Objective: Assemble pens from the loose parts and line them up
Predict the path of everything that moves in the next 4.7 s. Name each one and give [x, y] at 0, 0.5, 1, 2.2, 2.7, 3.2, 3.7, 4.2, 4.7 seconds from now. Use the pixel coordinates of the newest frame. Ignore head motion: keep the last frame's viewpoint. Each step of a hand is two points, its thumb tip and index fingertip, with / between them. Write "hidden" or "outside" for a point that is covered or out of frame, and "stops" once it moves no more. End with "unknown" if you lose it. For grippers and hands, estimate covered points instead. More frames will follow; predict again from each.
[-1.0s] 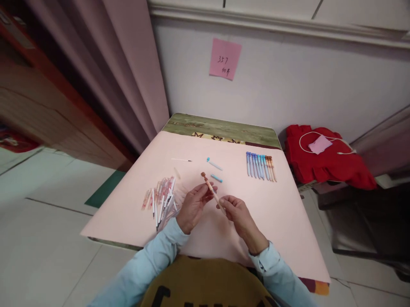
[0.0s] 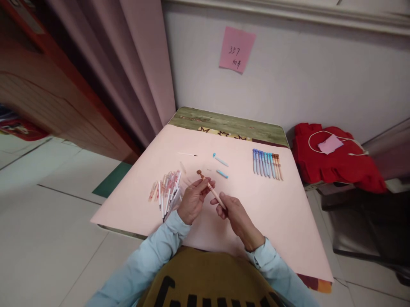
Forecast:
peach pen with brown top: [208, 184] [211, 184] [210, 185] [213, 184] [214, 186] [213, 187] [218, 189] [217, 187] [216, 185]
left hand: [209, 180]/[210, 180] [212, 181]/[211, 177] [213, 181]/[206, 168] [216, 187]/[208, 167] [217, 189]/[210, 169] [219, 190]/[209, 171] [221, 191]/[214, 173] [224, 194]/[229, 197] [223, 191]/[227, 192]
right hand: [220, 192]/[213, 204] [221, 193]/[214, 204] [217, 198]/[216, 204] [222, 194]/[213, 206] [223, 200]/[217, 206] [220, 202]/[215, 210] [225, 202]/[218, 209] [226, 202]/[226, 212] [220, 200]/[221, 208]

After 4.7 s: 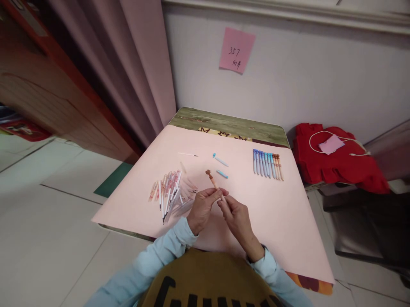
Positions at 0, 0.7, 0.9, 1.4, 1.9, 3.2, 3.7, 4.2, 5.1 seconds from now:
peach pen with brown top: [215, 185] [214, 184] [211, 182] [209, 181] [209, 180] [208, 179] [212, 182] [211, 184] [207, 186]
peach pen barrel: [223, 198] [224, 198] [221, 195] [222, 194] [224, 191] [231, 191] [230, 197] stops
left hand: [223, 191]/[226, 192] [219, 188]/[210, 168] [216, 185]/[206, 166] [213, 181]/[203, 165] [214, 180]/[202, 167] [213, 182]/[203, 170] [218, 188]/[209, 173] [213, 186]/[205, 177] [205, 185]/[200, 180]
right hand: [220, 200]/[220, 208] [219, 201]/[224, 211] [221, 196]/[218, 205] [217, 196]/[220, 198] [218, 192]/[221, 194] [229, 187]/[225, 186] [220, 193]/[219, 191] [223, 190]/[222, 189] [218, 193]/[216, 195]

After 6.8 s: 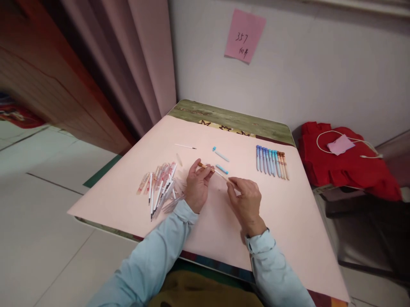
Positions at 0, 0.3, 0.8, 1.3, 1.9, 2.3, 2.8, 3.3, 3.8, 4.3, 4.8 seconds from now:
peach pen with brown top: [205, 167] [205, 165] [206, 165] [205, 167] [206, 168] [211, 169] [213, 170] [215, 171] [215, 171] [215, 172] [217, 175]
peach pen barrel: [222, 176] [220, 174] [219, 176] [222, 179] [221, 183] [223, 179] [224, 180] [229, 182] [229, 183] stops
left hand: [210, 168]/[200, 161] [211, 168]/[201, 159] [213, 169]/[201, 158] [211, 170]/[200, 159] [211, 170]/[201, 160] [216, 173]/[206, 161] [218, 173]/[208, 161] [219, 174]/[208, 162] [219, 174]/[208, 162] [220, 175]/[209, 162] [222, 177]/[212, 162]
right hand: [231, 183]/[230, 181] [229, 183]/[228, 181] [225, 183]/[224, 180] [225, 184]/[227, 184] [221, 187]/[227, 185] [224, 185]/[228, 188] [225, 183]/[226, 188] [229, 188]/[230, 183] [226, 185]/[230, 184] [224, 185]/[229, 184] [229, 183]/[224, 194]

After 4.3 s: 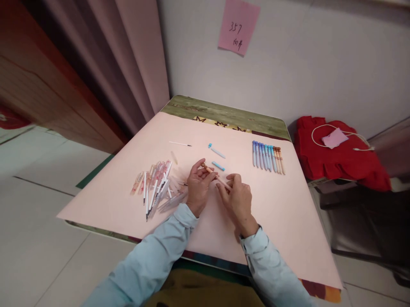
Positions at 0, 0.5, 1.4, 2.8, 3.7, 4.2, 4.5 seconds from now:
peach pen with brown top: [209, 170] [212, 172] [211, 172] [282, 159] stops
left hand: [216, 173]/[205, 160] [218, 174]/[207, 160] [205, 168]/[207, 161] [210, 172]/[212, 170] [205, 169]/[204, 163] [213, 180]/[217, 186] [216, 186]/[220, 195]
right hand: [220, 182]/[225, 181] [225, 180]/[221, 191] [221, 181]/[221, 183] [286, 161]/[288, 164] [263, 155]/[262, 157] [226, 152]/[224, 154] [220, 160]/[218, 162]

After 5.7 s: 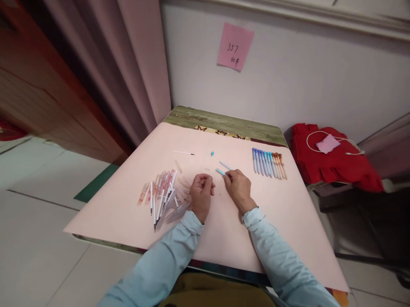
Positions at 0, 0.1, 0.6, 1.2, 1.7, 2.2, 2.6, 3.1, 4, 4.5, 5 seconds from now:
short blue pen section: [220, 172] [219, 171] [214, 176] [213, 175] [212, 176] [217, 179] [217, 180] [219, 184] [212, 177] [215, 178] [212, 175]
left hand: [212, 177]/[210, 179] [216, 178]/[211, 176] [218, 180]/[216, 178] [213, 176]/[211, 176] [208, 176]/[210, 175] [214, 180]/[216, 178] [214, 179]/[217, 179] [216, 181]/[220, 179] [209, 177]/[211, 174] [218, 178]/[214, 175] [215, 176]/[210, 171]
right hand: [226, 175]/[225, 175] [224, 176]/[223, 176] [221, 181]/[217, 180] [223, 182]/[222, 178] [223, 188]/[222, 190] [229, 181]/[230, 169] [227, 182]/[228, 168] [222, 172]/[220, 171] [224, 182]/[222, 182] [221, 178]/[218, 183] [223, 177]/[222, 179]

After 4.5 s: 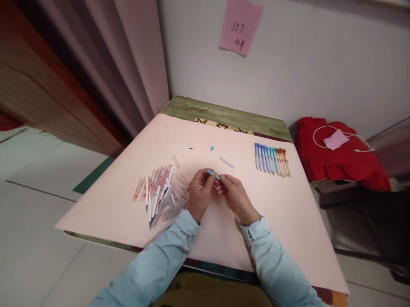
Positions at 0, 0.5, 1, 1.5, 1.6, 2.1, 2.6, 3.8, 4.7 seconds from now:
short blue pen section: [213, 175] [211, 172] [205, 170] [206, 171] [207, 171] [207, 172] [207, 171] [206, 183] [210, 173]
pale blue pen barrel: [227, 162] [227, 162] [227, 162] [227, 162] [227, 163] [236, 167] [226, 179] hidden [228, 171]
white ink refill: [182, 147] [182, 147] [182, 147] [182, 147] [182, 147] [182, 147] [182, 147] [180, 148] [220, 179]
left hand: [217, 176]/[213, 172] [213, 174]/[209, 168] [202, 170]/[204, 167] [203, 170]/[205, 165] [204, 171]/[207, 166] [205, 171]/[207, 169] [206, 172]/[206, 168] [205, 179]/[205, 180] [209, 172]/[212, 171]
right hand: [219, 175]/[217, 180] [222, 174]/[221, 176] [219, 183]/[218, 183] [233, 167]/[233, 163] [232, 167]/[232, 165] [243, 174]/[240, 169] [239, 181]/[235, 182] [191, 150]/[190, 149] [226, 182]/[226, 184]

